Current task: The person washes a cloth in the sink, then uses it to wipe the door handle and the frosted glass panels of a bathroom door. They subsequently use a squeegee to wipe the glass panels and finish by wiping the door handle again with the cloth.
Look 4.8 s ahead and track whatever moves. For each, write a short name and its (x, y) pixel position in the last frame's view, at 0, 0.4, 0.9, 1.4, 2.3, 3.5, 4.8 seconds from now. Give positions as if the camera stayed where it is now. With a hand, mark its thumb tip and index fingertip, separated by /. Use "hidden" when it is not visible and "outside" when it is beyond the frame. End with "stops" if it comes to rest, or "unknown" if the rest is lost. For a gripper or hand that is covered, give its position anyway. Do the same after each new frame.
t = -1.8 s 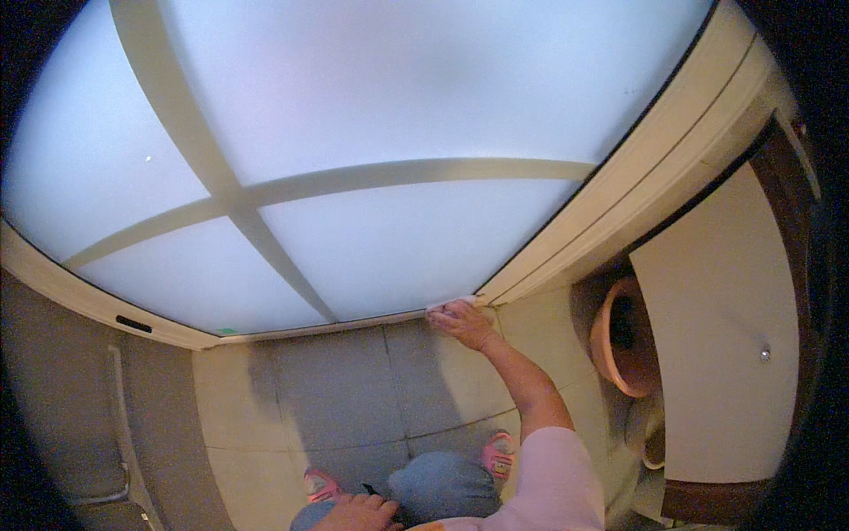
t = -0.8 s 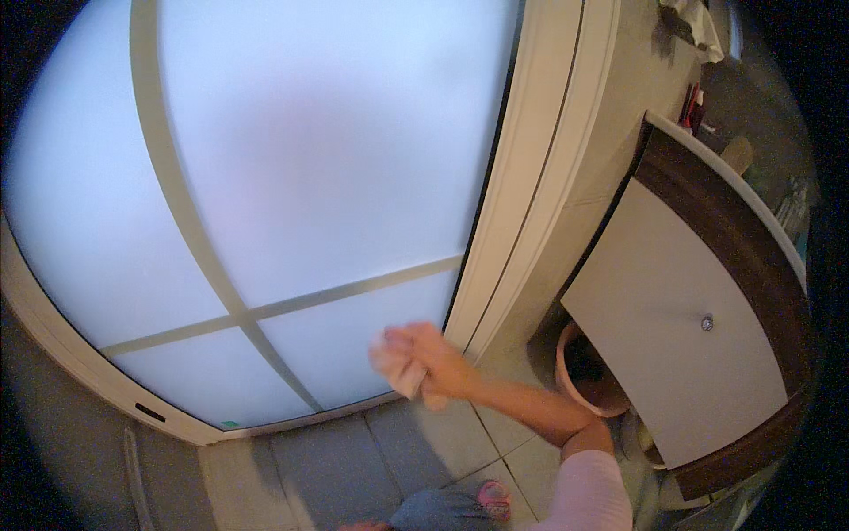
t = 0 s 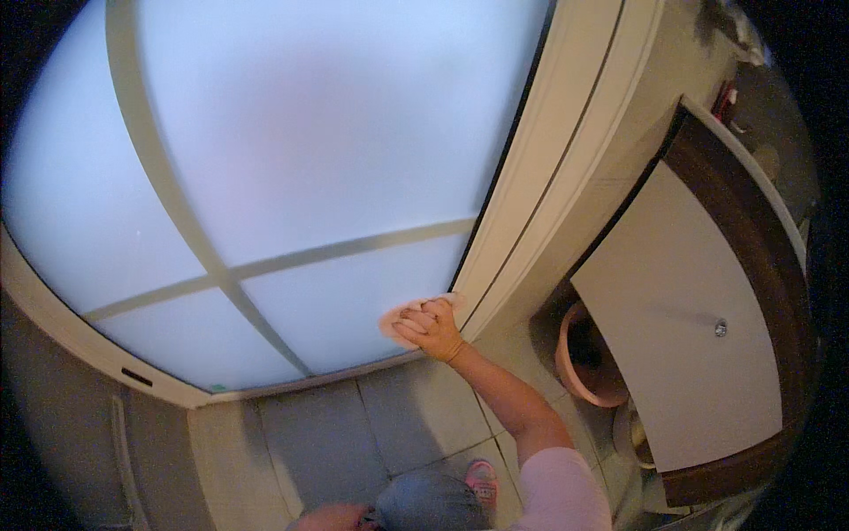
pale pink cloth: (405, 323) (400, 363) (405, 402) (359, 428) outside hidden hidden
left hand: (370, 523)/(364, 515) outside/(367, 524) (375, 525)/(369, 513) (336, 439)/(331, 432) (297, 452)/(294, 441) unknown
right hand: (408, 331)/(399, 326) (397, 376)/(390, 367) (410, 387)/(395, 391) (356, 432)/(343, 427) outside (460, 492)/(430, 401) unknown

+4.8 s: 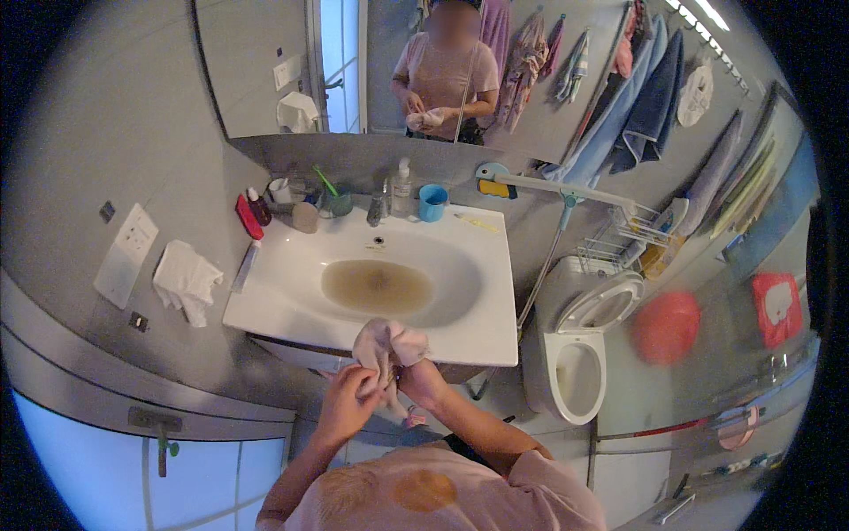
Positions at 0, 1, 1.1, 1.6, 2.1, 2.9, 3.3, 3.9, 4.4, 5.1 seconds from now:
pale pink cloth: (386, 352) (339, 250) (334, 244) (345, 218) (378, 226) (372, 305) (370, 303) (367, 297) (355, 282) (372, 294)
left hand: (377, 388)/(369, 375) (344, 222)/(345, 230) (336, 211)/(337, 217) (331, 204)/(341, 208) (357, 289)/(361, 281) (359, 315)/(356, 292) (356, 312)/(356, 292) (346, 292)/(339, 284) (356, 275)/(366, 280) (362, 285)/(363, 292)
right hand: (408, 336)/(384, 335) (352, 249)/(355, 238) (347, 244)/(351, 235) (341, 209)/(339, 221) (376, 172)/(369, 177) (406, 296)/(409, 297) (404, 310)/(410, 306) (394, 304)/(398, 293) (340, 290)/(344, 281) (380, 304)/(385, 288)

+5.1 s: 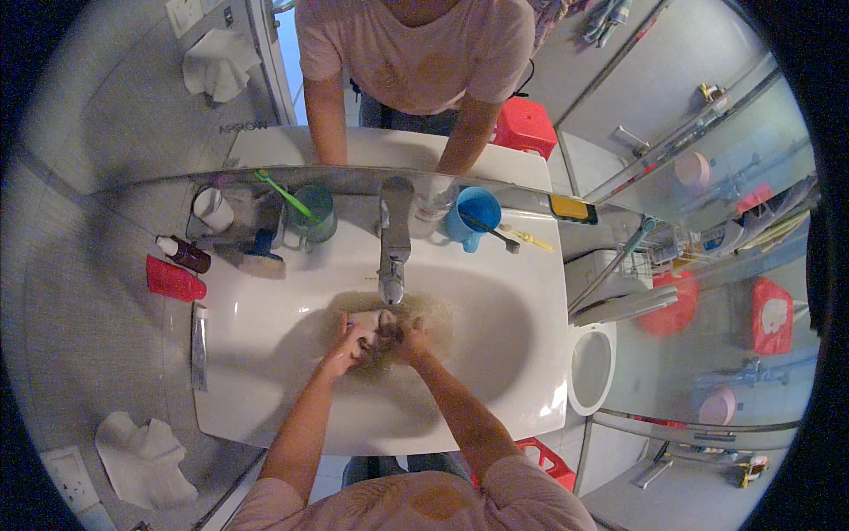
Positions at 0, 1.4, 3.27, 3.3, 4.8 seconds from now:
pale pink cloth: (377, 331) (381, 340) (391, 335) (396, 335) (542, 384)
long-handled squeegee: (613, 268) (613, 268) (613, 268) (613, 268) (579, 264)
left hand: (363, 324)/(362, 321) (387, 359)/(372, 319) (406, 334)/(393, 324) (410, 335)/(397, 325) (500, 383)/(488, 358)
right hand: (390, 346)/(394, 318) (387, 359)/(381, 333) (381, 364)/(394, 343) (386, 366)/(401, 345) (570, 274)/(575, 268)

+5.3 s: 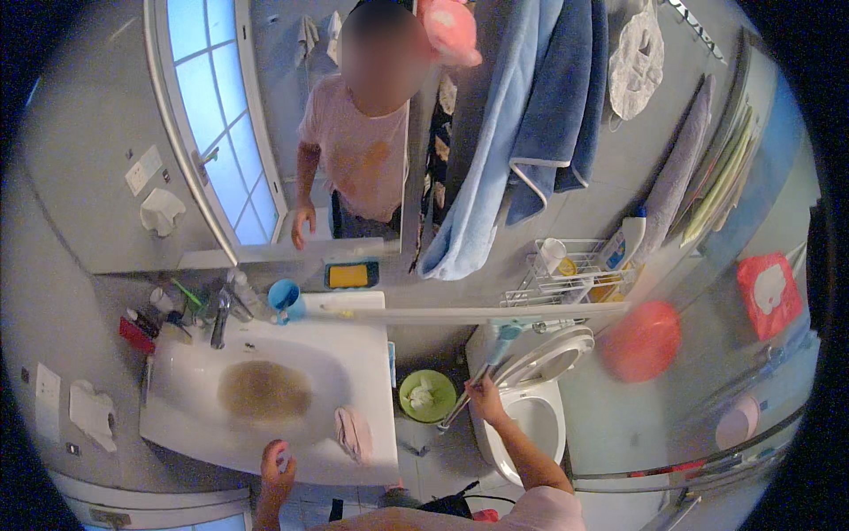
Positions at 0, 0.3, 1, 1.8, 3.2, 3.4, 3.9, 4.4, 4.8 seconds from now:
long-handled squeegee: (487, 368) (498, 411) outside outside hidden hidden hidden hidden hidden
left hand: (292, 462)/(283, 446) (282, 476)/(265, 443) unknown
right hand: (468, 387)/(472, 383) (482, 424)/(483, 414) outside/(323, 526) outside outside outside outside unknown

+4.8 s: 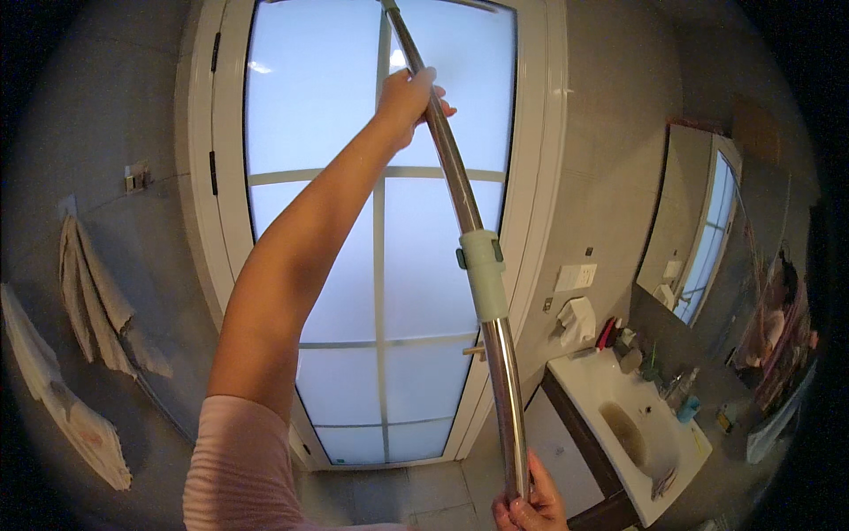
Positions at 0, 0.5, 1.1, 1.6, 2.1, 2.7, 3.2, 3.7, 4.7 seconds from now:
long-handled squeegee: (468, 219) (471, 214) (474, 266) (441, 357) (424, 427) (417, 474) (420, 490) (419, 514) (413, 530)
left hand: (432, 69)/(432, 80) (441, 64)/(435, 72) (450, 120)/(444, 124) (430, 276)/(425, 275) (417, 377)/(413, 373) (412, 441)/(408, 439) (414, 466)/(410, 463) (413, 489)/(408, 488) (404, 501)/(400, 502)
right hand: (510, 500)/(523, 450) (504, 485)/(524, 439) (500, 488)/(512, 455) outside outside outside outside outside outside

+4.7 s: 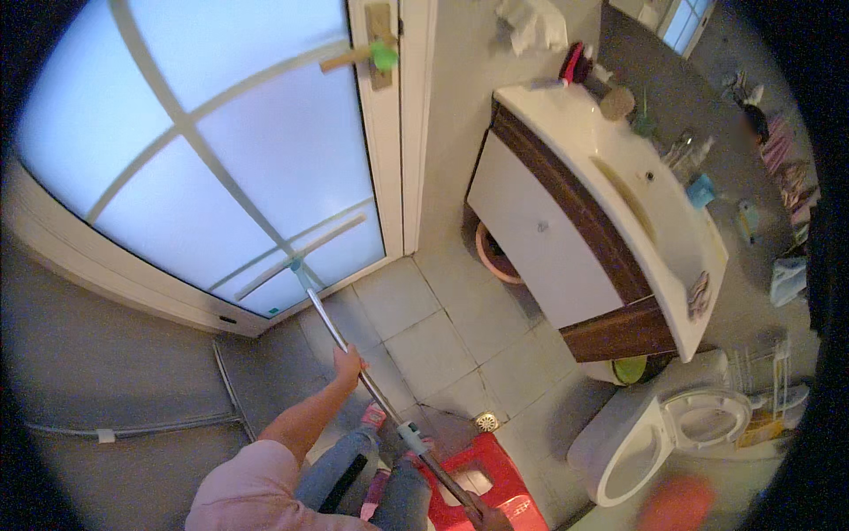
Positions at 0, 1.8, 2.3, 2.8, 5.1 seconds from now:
long-handled squeegee: (375, 390) (152, 390) hidden hidden hidden
left hand: (352, 345)/(348, 347) (109, 262)/(118, 294) unknown
right hand: (468, 511)/(473, 493) outside unknown

